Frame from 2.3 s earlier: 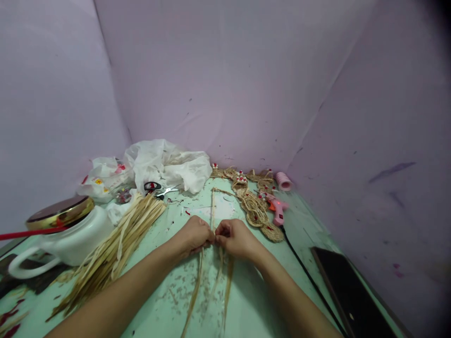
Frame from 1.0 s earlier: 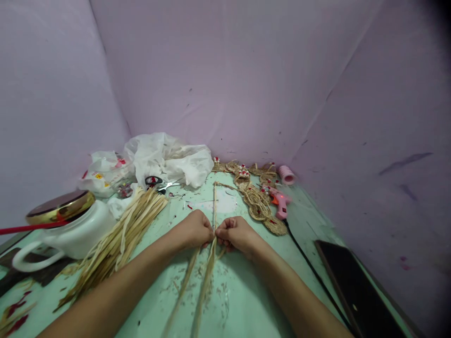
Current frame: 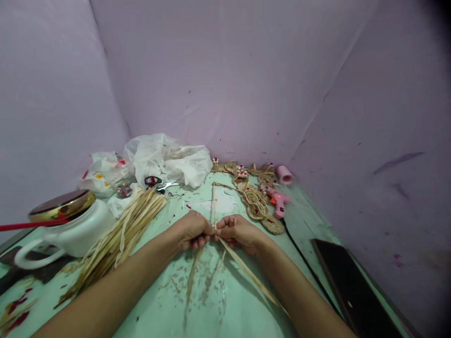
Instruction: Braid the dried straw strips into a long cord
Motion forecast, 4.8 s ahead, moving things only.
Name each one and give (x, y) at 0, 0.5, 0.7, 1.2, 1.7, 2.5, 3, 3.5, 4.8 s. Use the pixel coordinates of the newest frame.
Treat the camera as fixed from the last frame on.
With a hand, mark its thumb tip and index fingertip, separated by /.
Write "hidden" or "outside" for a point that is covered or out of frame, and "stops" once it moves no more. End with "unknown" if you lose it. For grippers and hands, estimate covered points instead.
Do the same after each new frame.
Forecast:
braided straw cord with loose ends: (214, 226) (213, 226) (215, 226) (214, 226) (212, 228) (213, 225) (213, 227) (214, 234) (211, 235)
left hand: (216, 234)/(215, 238) (214, 235)/(210, 236) (216, 234)/(210, 234) (215, 233)/(211, 234) (207, 238)/(204, 245) (215, 235)/(216, 240) (212, 238)/(209, 239) (214, 240)/(209, 241) (131, 215)/(134, 209)
right hand: (217, 235)/(217, 232) (219, 239)/(219, 240) (218, 242)/(216, 244) (216, 230)/(213, 233) (214, 233)/(216, 235) (212, 236)/(214, 236) (221, 242)/(220, 247) (218, 233)/(217, 235) (213, 235)/(218, 244)

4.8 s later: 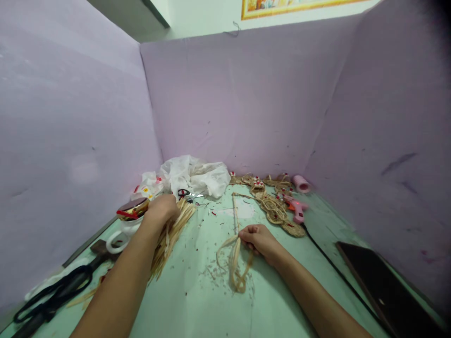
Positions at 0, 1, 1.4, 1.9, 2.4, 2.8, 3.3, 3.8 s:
pale dried straw strip: hidden hidden (222, 249) (220, 252) (220, 255) (220, 254) (215, 264) (209, 251)
left hand: (173, 217)/(174, 213) (225, 250)/(226, 247) (226, 234)/(229, 237) (237, 235)/(233, 240) (237, 238)/(232, 242) (238, 237)/(234, 239) (241, 235)/(238, 237) unknown

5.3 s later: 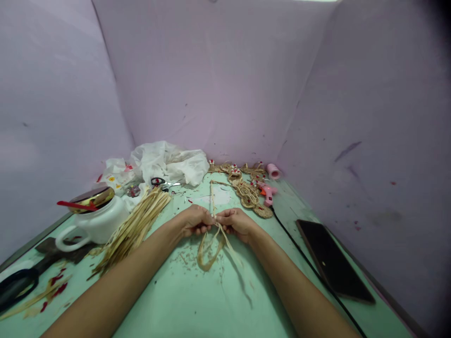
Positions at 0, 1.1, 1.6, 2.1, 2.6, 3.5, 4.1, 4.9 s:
left hand: (215, 223)/(210, 222) (211, 224)/(204, 224) (210, 224)/(208, 225) (206, 227)/(205, 230) (207, 219)/(206, 225) (210, 227)/(206, 228) (207, 225)/(201, 227) (216, 246)/(215, 241)
right hand: (215, 220)/(215, 222) (211, 228)/(213, 233) (210, 225)/(211, 226) (211, 223)/(214, 225) (212, 223)/(214, 225) (213, 237)/(212, 243) (211, 222)/(211, 222) (212, 230)/(213, 227)

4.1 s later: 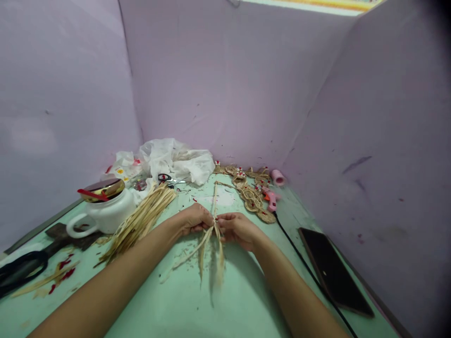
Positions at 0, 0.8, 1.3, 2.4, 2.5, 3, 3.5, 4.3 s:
left hand: (212, 224)/(208, 225) (221, 245)/(219, 240) (215, 227)/(216, 231) (214, 228)/(207, 229) (214, 228)/(208, 230) (209, 238)/(209, 238) (210, 221)/(211, 228) (214, 232)/(210, 230)
right hand: (217, 222)/(217, 221) (217, 229)/(218, 227) (215, 226)/(217, 230) (219, 221)/(219, 223) (215, 226)/(214, 228) (215, 231)/(218, 232) (216, 230)/(219, 234) (220, 233)/(220, 238)

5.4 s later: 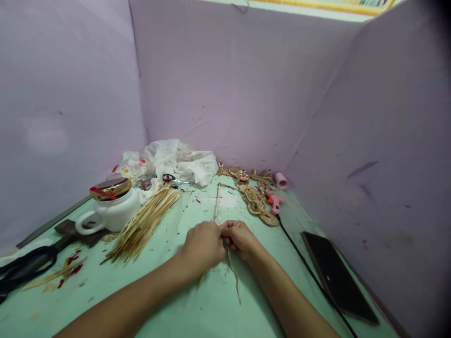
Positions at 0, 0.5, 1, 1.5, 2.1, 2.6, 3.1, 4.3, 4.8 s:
braided straw cord with loose ends: (217, 218) (217, 223) (217, 224) (217, 226) (215, 230) (215, 229) stops
long tan dried straw strip: hidden hidden hidden hidden hidden hidden (175, 193) (187, 252) (179, 268)
left hand: (220, 242)/(219, 247) (218, 231)/(219, 236) (218, 235)/(215, 234) (217, 234)/(212, 234) (198, 224)/(197, 228) (166, 198)/(167, 198) (176, 198)/(175, 201) (211, 233)/(209, 238) (212, 233)/(207, 240)

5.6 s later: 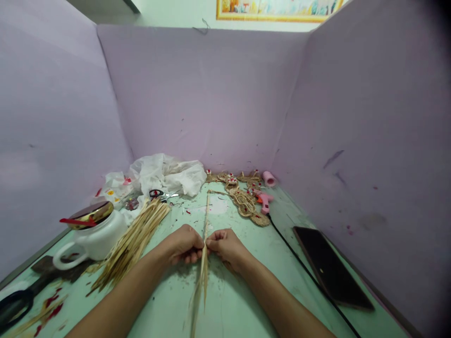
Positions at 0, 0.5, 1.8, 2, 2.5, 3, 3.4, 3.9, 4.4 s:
long tan dried straw strip: (197, 293) (208, 292) (230, 298) (251, 328) (231, 293) hidden hidden hidden hidden
left hand: (205, 248)/(205, 255) (210, 246)/(205, 246) (204, 250)/(199, 249) (204, 251)/(199, 248) (204, 248)/(199, 250) (197, 250)/(199, 255) (210, 269)/(210, 272) (203, 253)/(201, 254) (204, 250)/(204, 252)
right hand: (207, 244)/(207, 247) (209, 242)/(210, 245) (213, 248)/(213, 252) (209, 254)/(208, 259) (211, 233)/(210, 240) (205, 246)/(207, 252) (203, 247)/(205, 249) (202, 246)/(206, 253) (212, 261)/(211, 263)

